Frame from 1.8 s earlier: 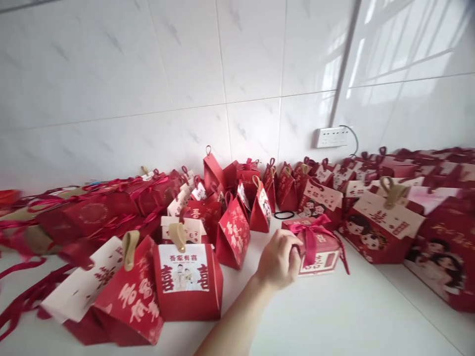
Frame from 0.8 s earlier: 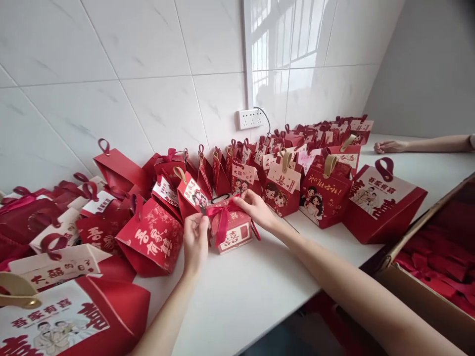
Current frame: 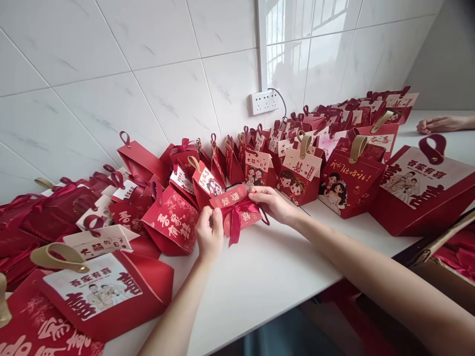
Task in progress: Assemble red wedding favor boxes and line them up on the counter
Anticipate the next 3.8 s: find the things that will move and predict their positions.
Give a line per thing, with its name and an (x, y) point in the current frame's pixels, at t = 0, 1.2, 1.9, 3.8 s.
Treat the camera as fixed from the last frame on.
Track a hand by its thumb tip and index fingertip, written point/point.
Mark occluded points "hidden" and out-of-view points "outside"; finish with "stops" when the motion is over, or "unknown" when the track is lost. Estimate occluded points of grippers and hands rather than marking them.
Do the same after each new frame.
small red favor box with ribbon bow and cream label: (235, 210) (232, 208) (232, 202) (244, 193)
left hand: (218, 208)/(215, 224) (213, 202)/(208, 199) (211, 203)/(208, 207) (233, 226)/(225, 199)
right hand: (247, 195)/(258, 201) (240, 209)/(242, 184) (242, 222)/(242, 176) (256, 178)/(245, 199)

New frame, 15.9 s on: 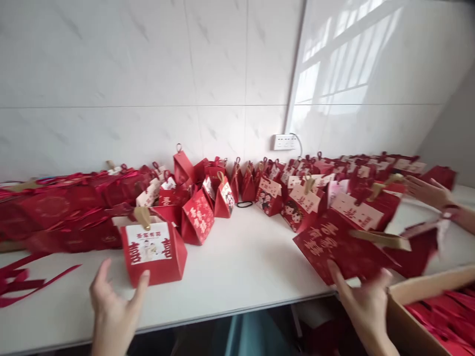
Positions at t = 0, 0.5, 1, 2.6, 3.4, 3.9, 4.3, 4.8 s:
red box with gold calligraphy and gold handle: (335, 249) (345, 225) (348, 224) hidden hidden hidden hidden hidden
red box with white couple picture and gold handle: (153, 252) (184, 260) (217, 269) hidden hidden (352, 216) stops
hexagonal red box with ribbon bow and cord loop: hidden hidden hidden (79, 236) (88, 239) (222, 202) (245, 198) (243, 233)
right hand: (327, 264)/(354, 259) (339, 239)/(367, 233) (278, 284)/(291, 244) unknown

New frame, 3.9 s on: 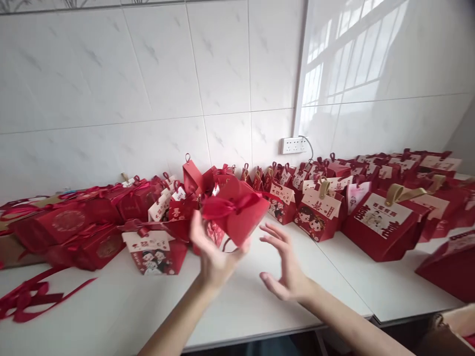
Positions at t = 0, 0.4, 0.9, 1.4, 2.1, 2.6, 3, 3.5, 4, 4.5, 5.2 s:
hexagonal red box with ribbon bow and cord loop: (235, 212) (257, 205) (256, 242) (258, 244) (253, 238) (248, 227) (249, 223) (248, 222) (246, 224) (245, 227) (244, 229)
left hand: (245, 232)/(197, 207) (244, 239)/(233, 216) (241, 231)/(242, 221) (244, 229)/(245, 229) (254, 248)/(243, 213) (254, 246)/(234, 211) (242, 229)/(230, 213) (244, 230)/(233, 213) (234, 220)/(230, 226) (231, 219)/(227, 224) (241, 227)/(233, 217)
right hand: (260, 270)/(261, 238) (271, 207)/(267, 204) (261, 217)/(259, 224) (266, 211)/(264, 224) (271, 217)/(252, 228) (258, 222)/(263, 225) (262, 220)/(268, 227) (262, 221)/(268, 229) (259, 233)/(269, 239) (258, 241)/(266, 246) (257, 244)/(262, 249)

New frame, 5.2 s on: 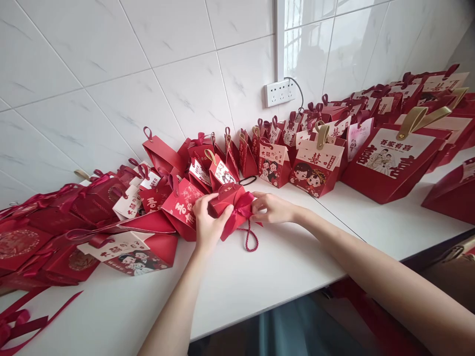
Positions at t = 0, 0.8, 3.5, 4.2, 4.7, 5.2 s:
right hand: (252, 219)/(258, 223) (250, 221)/(256, 220) (246, 200)/(257, 200) (243, 202)/(253, 203) (245, 198)/(254, 202) (247, 194)/(254, 198)

